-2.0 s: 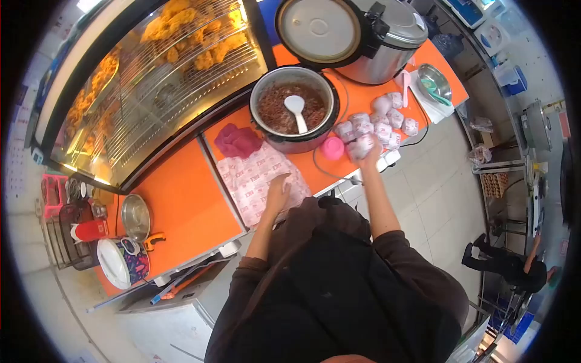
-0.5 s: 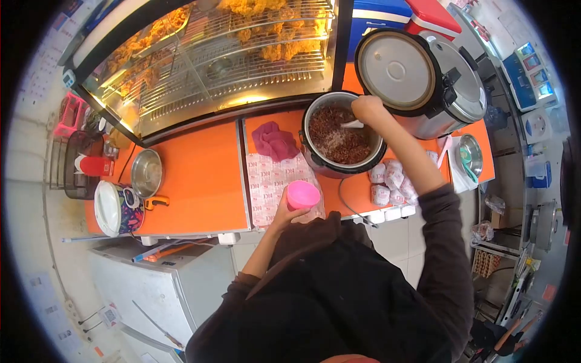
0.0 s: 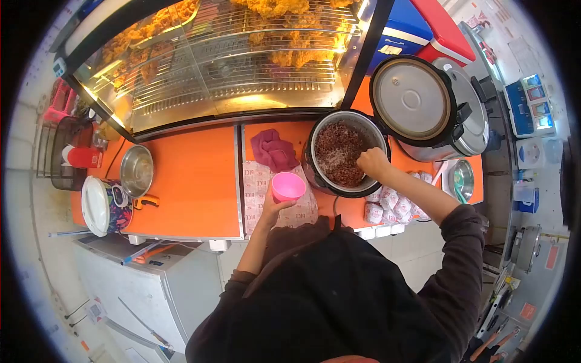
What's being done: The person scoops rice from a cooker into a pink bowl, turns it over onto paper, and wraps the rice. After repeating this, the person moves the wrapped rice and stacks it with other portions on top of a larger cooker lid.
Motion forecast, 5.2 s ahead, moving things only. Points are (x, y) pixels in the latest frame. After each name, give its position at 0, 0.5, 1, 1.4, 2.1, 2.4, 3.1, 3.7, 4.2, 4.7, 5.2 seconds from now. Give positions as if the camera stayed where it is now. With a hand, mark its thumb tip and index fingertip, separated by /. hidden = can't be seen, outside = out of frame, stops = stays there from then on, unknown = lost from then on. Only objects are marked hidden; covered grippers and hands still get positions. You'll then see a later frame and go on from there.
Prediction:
small pink bowl: (288, 187) (294, 187) (304, 198) (321, 209) (327, 209) (328, 209) (327, 210) (331, 214) stops
white rice paddle: (361, 159) (360, 171) (363, 156) (346, 163) (353, 147) (347, 159) (333, 134) (347, 134) (346, 146) (342, 131) (356, 165)
left hand: (296, 204)/(285, 177) (302, 203)/(291, 177) (313, 216)/(301, 180) (329, 227)/(320, 190) (332, 229)/(327, 192) (333, 228)/(328, 193) (334, 229)/(328, 195) (337, 234)/(334, 200) (338, 230)/(333, 195) (338, 231)/(332, 193) (339, 230)/(329, 191)
right hand: (364, 165)/(366, 166) (369, 161)/(371, 163) (378, 155)/(380, 152) (359, 163)/(359, 161) (365, 153)/(365, 148) (362, 157)/(364, 155) (345, 144)/(346, 141) (357, 135)/(357, 138) (350, 149)/(349, 147) (349, 135)/(351, 135) (371, 165)/(372, 168)

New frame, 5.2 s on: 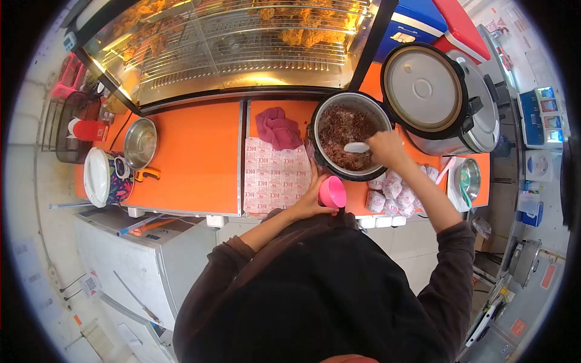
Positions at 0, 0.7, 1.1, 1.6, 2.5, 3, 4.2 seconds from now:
small pink bowl: (332, 192) (332, 193) (331, 194) (331, 193) (374, 124) (369, 136) (363, 147)
white rice paddle: (360, 147) (361, 142) (356, 138) (359, 134) (387, 118) (381, 145) (366, 149)
molded red rice portion: hidden hidden hidden hidden (376, 114) (369, 126) (358, 142)
left hand: (337, 213)/(330, 171) (335, 214)/(332, 174) (335, 213)/(332, 174) (334, 212)/(332, 176) (390, 138)/(363, 109) (381, 151)/(369, 113) (371, 170)/(361, 117)
right hand: (375, 148)/(376, 151) (373, 141)/(374, 139) (361, 146)/(353, 145) (366, 145)/(360, 145) (392, 148)/(400, 132) (389, 180)/(393, 155) (379, 173)/(376, 155)

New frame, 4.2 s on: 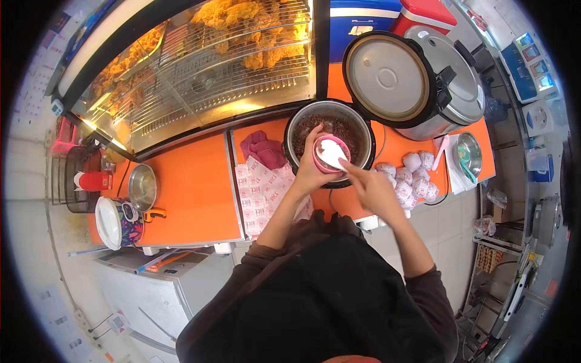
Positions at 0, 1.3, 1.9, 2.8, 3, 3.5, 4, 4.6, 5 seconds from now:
small pink bowl: (330, 153) (290, 146) (324, 140) (337, 150) (337, 150) (319, 149) (314, 202) (261, 195) (334, 199)
white rice paddle: (334, 155) (329, 160) (343, 120) (340, 147) (340, 145) (358, 134) (342, 145) stops
molded red rice portion: (324, 150) (288, 145) (324, 139) hidden hidden (317, 149) (312, 202) (277, 205) (257, 207)
left hand: (344, 174)/(322, 125) (308, 166)/(268, 131) (342, 159)/(307, 123) (348, 171)/(330, 128) (349, 170)/(329, 129) (336, 167)/(310, 132) (316, 223)/(284, 190) (255, 238)/(256, 223) (254, 234)/(257, 223)
right hand: (352, 176)/(345, 159) (333, 157)/(333, 153) (364, 134)/(361, 117) (358, 175)/(349, 155) (354, 170)/(343, 152) (366, 151)/(361, 141) (319, 187)/(299, 190) (253, 203)/(253, 188) (321, 197)/(337, 191)

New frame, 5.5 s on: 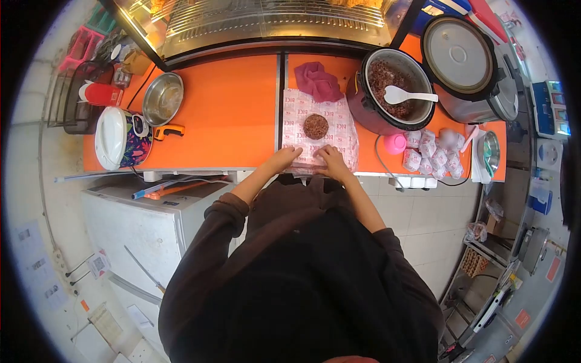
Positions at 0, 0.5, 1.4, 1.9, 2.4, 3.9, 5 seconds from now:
printed paper rice wrapper: (318, 132) (318, 130) (317, 132) (316, 136) (315, 135) (315, 135) (318, 152)
left hand: (292, 161)/(297, 156) (293, 156)/(296, 153) (287, 159)/(292, 157) (291, 134)/(289, 138) (309, 169)/(318, 148) (310, 167)/(318, 149) (311, 169)/(311, 158)
right hand: (317, 169)/(318, 154) (327, 163)/(326, 157) (347, 164)/(346, 161) (341, 145)/(341, 146) (330, 135)/(332, 108) (332, 117)/(336, 114) (321, 157)/(318, 151)

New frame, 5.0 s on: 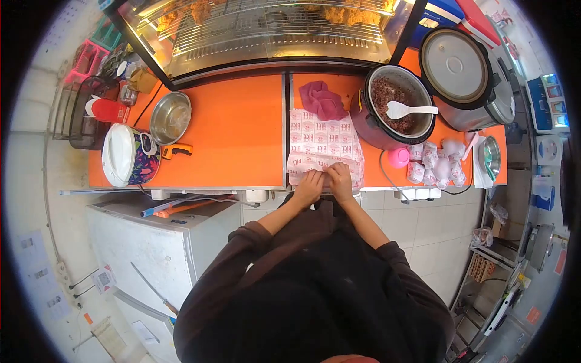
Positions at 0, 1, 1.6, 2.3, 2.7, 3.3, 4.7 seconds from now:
small pink bowl: (399, 157) (399, 157) (399, 157) (399, 157) (399, 157) (399, 155) (384, 138)
white rice paddle: (407, 110) (407, 110) (407, 110) (407, 110) (407, 110) (407, 110) (384, 115)
printed paper rice wrapper: (325, 170) (323, 157) (321, 165) (319, 162) (383, 171) (451, 142) (453, 117)
left hand: (319, 186)/(318, 176) (308, 156)/(311, 149) (306, 173)/(310, 163) (322, 185)/(311, 153) (374, 181)/(376, 168) (398, 164)/(408, 156) (393, 160)/(378, 117)
right hand: (329, 175)/(326, 169) (340, 154)/(340, 152) (333, 166)/(336, 165) (312, 148)/(317, 150) (393, 159)/(386, 160) (446, 138)/(449, 136) (389, 112)/(387, 110)

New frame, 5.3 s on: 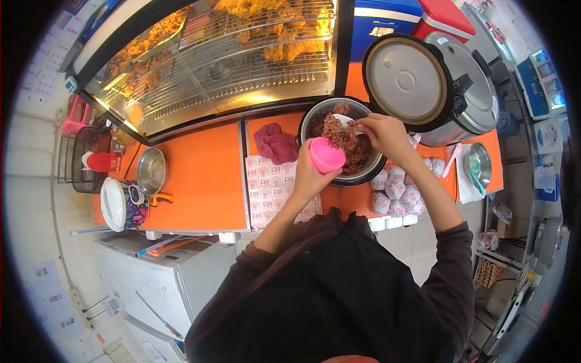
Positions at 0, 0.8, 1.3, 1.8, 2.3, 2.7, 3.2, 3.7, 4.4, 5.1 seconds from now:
small pink bowl: (327, 155) (263, 178) (304, 196) (322, 199) (323, 163) (341, 133) (341, 139) (342, 138) (317, 142) (288, 146)
white rice paddle: (348, 123) (333, 132) (348, 146) (341, 152) (351, 127) (353, 130) (350, 152) (364, 146) (361, 134) (333, 151)
left hand: (339, 170)/(318, 140) (283, 190)/(253, 169) (317, 210)/(297, 175) (331, 219)/(319, 181) (337, 179)/(315, 147) (359, 143)/(333, 115) (356, 150)/(332, 122) (357, 153)/(333, 120) unknown
right hand: (364, 132)/(360, 125) (349, 139)/(343, 133) (356, 136)/(357, 138) (348, 152)/(344, 149) (364, 124)/(361, 122) (361, 162)/(366, 140) (365, 183)/(364, 159) (395, 164)/(384, 147) (390, 152)/(384, 137) (344, 149)/(345, 145)

